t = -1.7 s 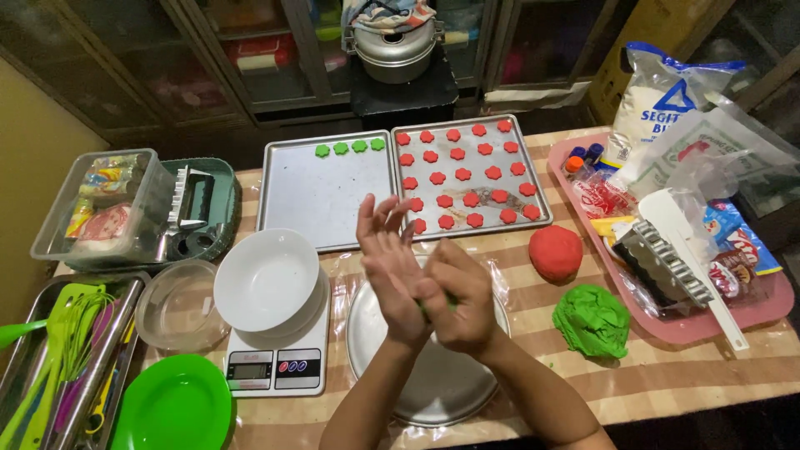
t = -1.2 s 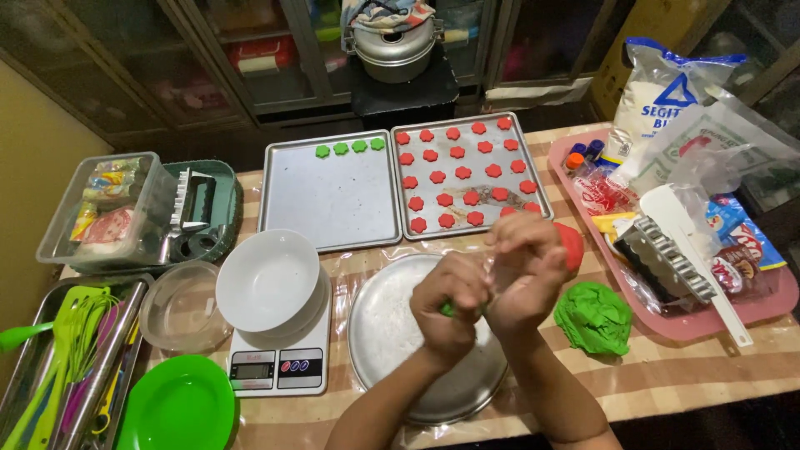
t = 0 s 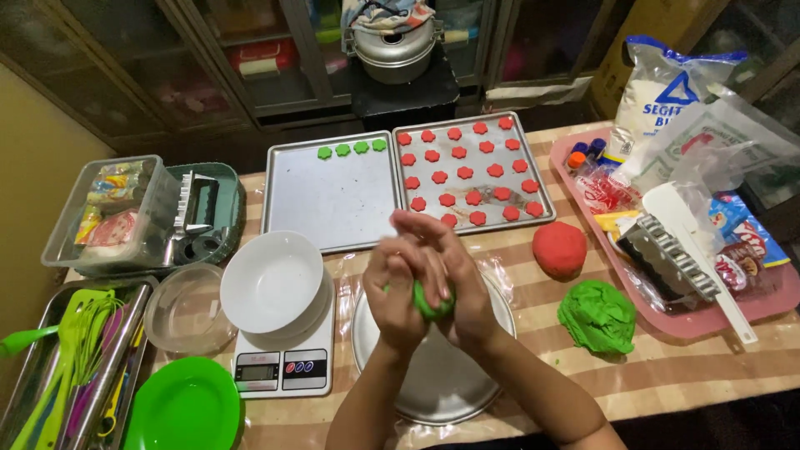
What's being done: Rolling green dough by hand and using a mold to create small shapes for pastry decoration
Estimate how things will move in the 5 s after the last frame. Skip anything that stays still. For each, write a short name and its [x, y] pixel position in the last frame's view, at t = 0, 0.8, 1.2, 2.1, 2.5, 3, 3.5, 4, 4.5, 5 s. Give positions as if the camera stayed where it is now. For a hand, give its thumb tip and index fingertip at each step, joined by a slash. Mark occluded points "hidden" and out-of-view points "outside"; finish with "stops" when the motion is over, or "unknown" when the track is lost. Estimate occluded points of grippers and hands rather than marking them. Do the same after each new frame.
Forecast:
small green dough ball: [431, 300] [479, 308] [441, 290] [428, 317] [468, 276] [434, 291] [477, 277] [454, 288] hidden hidden
left hand: [388, 259]/[421, 270] [523, 321]/[512, 293] [405, 245]/[424, 219] [347, 261]/[351, 201] [484, 283]/[463, 215] [396, 247]/[414, 234] [495, 285]/[489, 216] [434, 323]/[404, 284] [437, 338]/[399, 295] [438, 338]/[399, 296]
right hand: [483, 250]/[459, 212] [462, 251]/[441, 243] [451, 238]/[461, 188] [397, 341]/[374, 290] [471, 271]/[432, 273] [428, 254]/[424, 193] [513, 234]/[519, 170] [446, 256]/[435, 260] [401, 296]/[404, 270] [395, 285]/[371, 273]

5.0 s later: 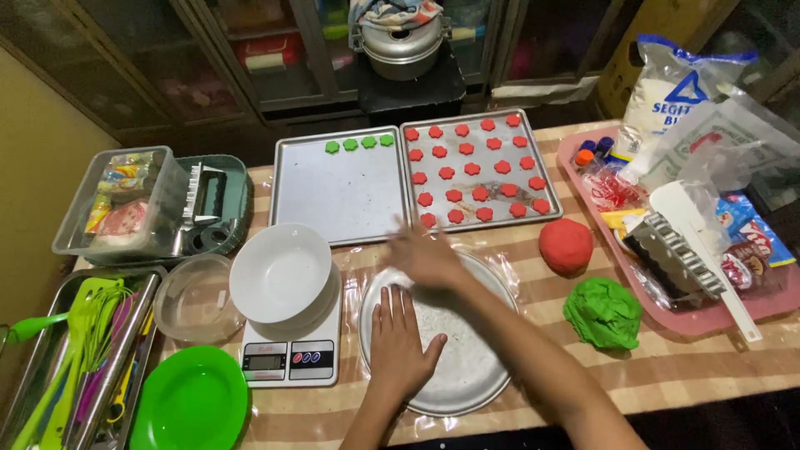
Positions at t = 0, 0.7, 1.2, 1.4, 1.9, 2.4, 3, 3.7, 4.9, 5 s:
small green dough ball: hidden hidden [465, 272] [463, 270] [458, 267] [464, 278] [451, 294] [450, 297] [455, 287] [455, 286]
right hand: [403, 282]/[378, 269] [394, 262]/[400, 226] [452, 242]/[446, 224] [383, 271]/[389, 233] [430, 236]/[433, 214] [454, 259]/[457, 229] [440, 289]/[439, 257] [445, 295]/[441, 272] [414, 301]/[408, 265] [447, 288]/[443, 255]

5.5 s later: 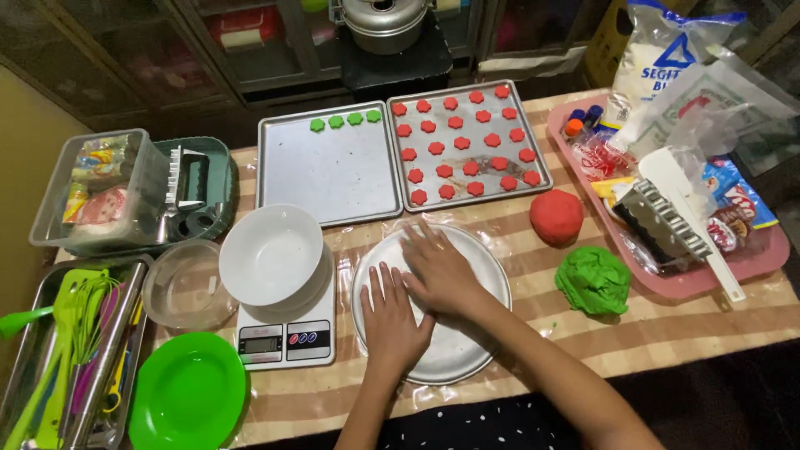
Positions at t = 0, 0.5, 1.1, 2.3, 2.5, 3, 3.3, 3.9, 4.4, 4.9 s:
small green dough ball: hidden hidden hidden hidden [453, 257] [454, 263] [446, 260] [429, 253] [416, 249] [428, 252]
left hand: [430, 311]/[394, 268] [434, 313]/[406, 268] [434, 311]/[412, 269] [433, 310]/[401, 271] stops
right hand: [404, 275]/[400, 245] [373, 272]/[375, 232] [369, 282]/[365, 245] [412, 282]/[406, 256] [445, 245]/[443, 224] [444, 277]/[437, 246] [400, 239]/[403, 228] [406, 269]/[395, 253] [400, 248]/[397, 232] [416, 226]/[416, 217]

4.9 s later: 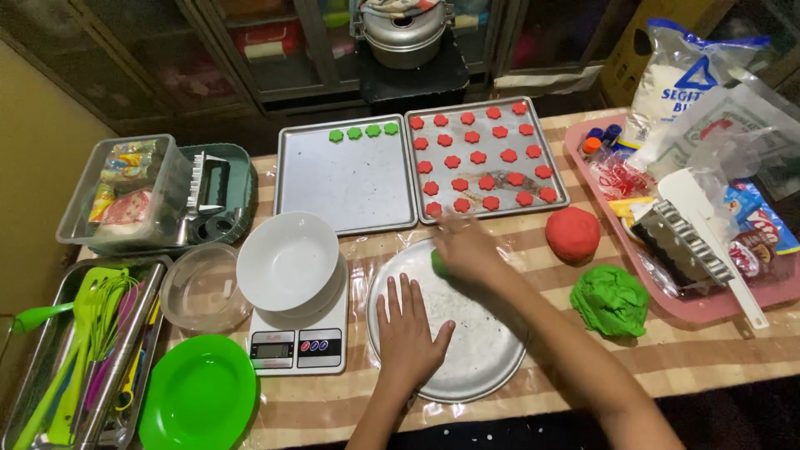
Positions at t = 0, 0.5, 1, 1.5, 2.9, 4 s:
small green dough ball: [442, 262] [452, 267] [452, 269] [447, 272] [448, 270] [467, 275]
left hand: [452, 321]/[414, 281] [453, 322]/[414, 282] [454, 323]/[416, 281] [436, 313]/[408, 276] [434, 233]/[443, 255] [460, 245]/[468, 253]
right hand: [431, 236]/[431, 227] [445, 249]/[446, 238] [446, 254]/[441, 233] [477, 224]/[458, 211] [453, 235]/[452, 256] [502, 233]/[482, 242]

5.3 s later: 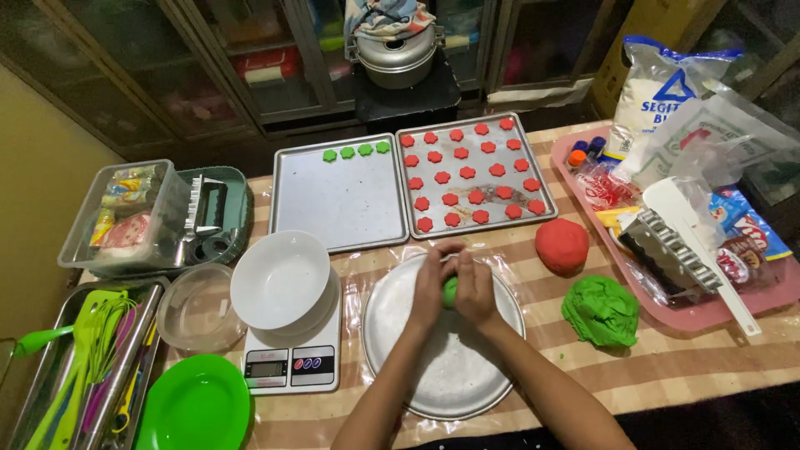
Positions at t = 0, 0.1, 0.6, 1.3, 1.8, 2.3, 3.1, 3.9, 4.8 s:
small green dough ball: [451, 291] [448, 289] [429, 280] [440, 298] [456, 288] [442, 276] [446, 245] [423, 258] [433, 249]
left hand: [432, 250]/[459, 244] [463, 263]/[463, 238] [403, 246]/[411, 247] [421, 253]/[432, 234] [435, 254]/[451, 268] [426, 238]/[437, 210] [410, 211]/[416, 187] [397, 209]/[377, 174] [415, 204]/[447, 193]
right hand: [466, 253]/[439, 281] [476, 248]/[450, 262] [449, 261]/[437, 263] [437, 265]/[435, 282] [488, 255]/[468, 263] [449, 245]/[440, 208] [423, 225]/[415, 233] [422, 235]/[398, 195] [441, 249]/[418, 231]

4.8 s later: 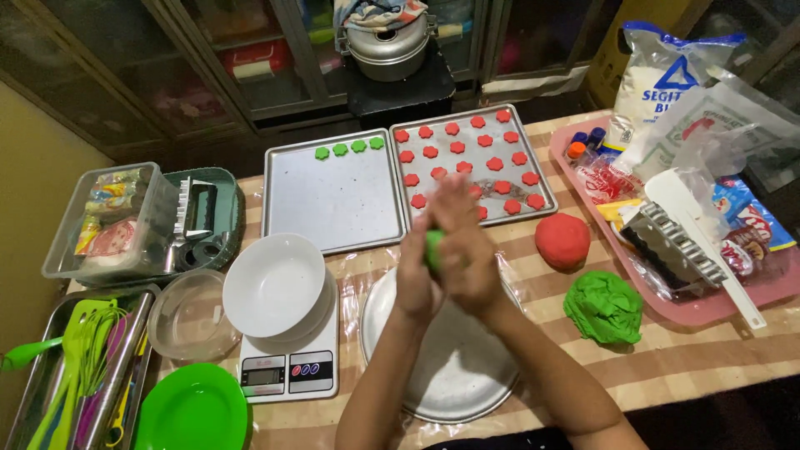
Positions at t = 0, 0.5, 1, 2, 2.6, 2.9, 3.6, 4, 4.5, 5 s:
small green dough ball: [436, 251] [439, 265] [440, 299] hidden hidden [448, 265] [438, 267] [452, 287] [442, 279] [432, 272]
left hand: [416, 205]/[450, 193] [388, 234]/[402, 177] [329, 264]/[369, 185] [455, 332]/[404, 291] [452, 339]/[411, 292] [457, 334]/[405, 292] stops
right hand: [445, 252]/[420, 233] [438, 262]/[418, 222] [419, 325]/[412, 283] [425, 288]/[417, 256] [405, 313]/[399, 280] [433, 237]/[423, 215] [400, 244]/[403, 213] [447, 271]/[442, 239] [397, 297]/[394, 263] [387, 251]/[385, 226]

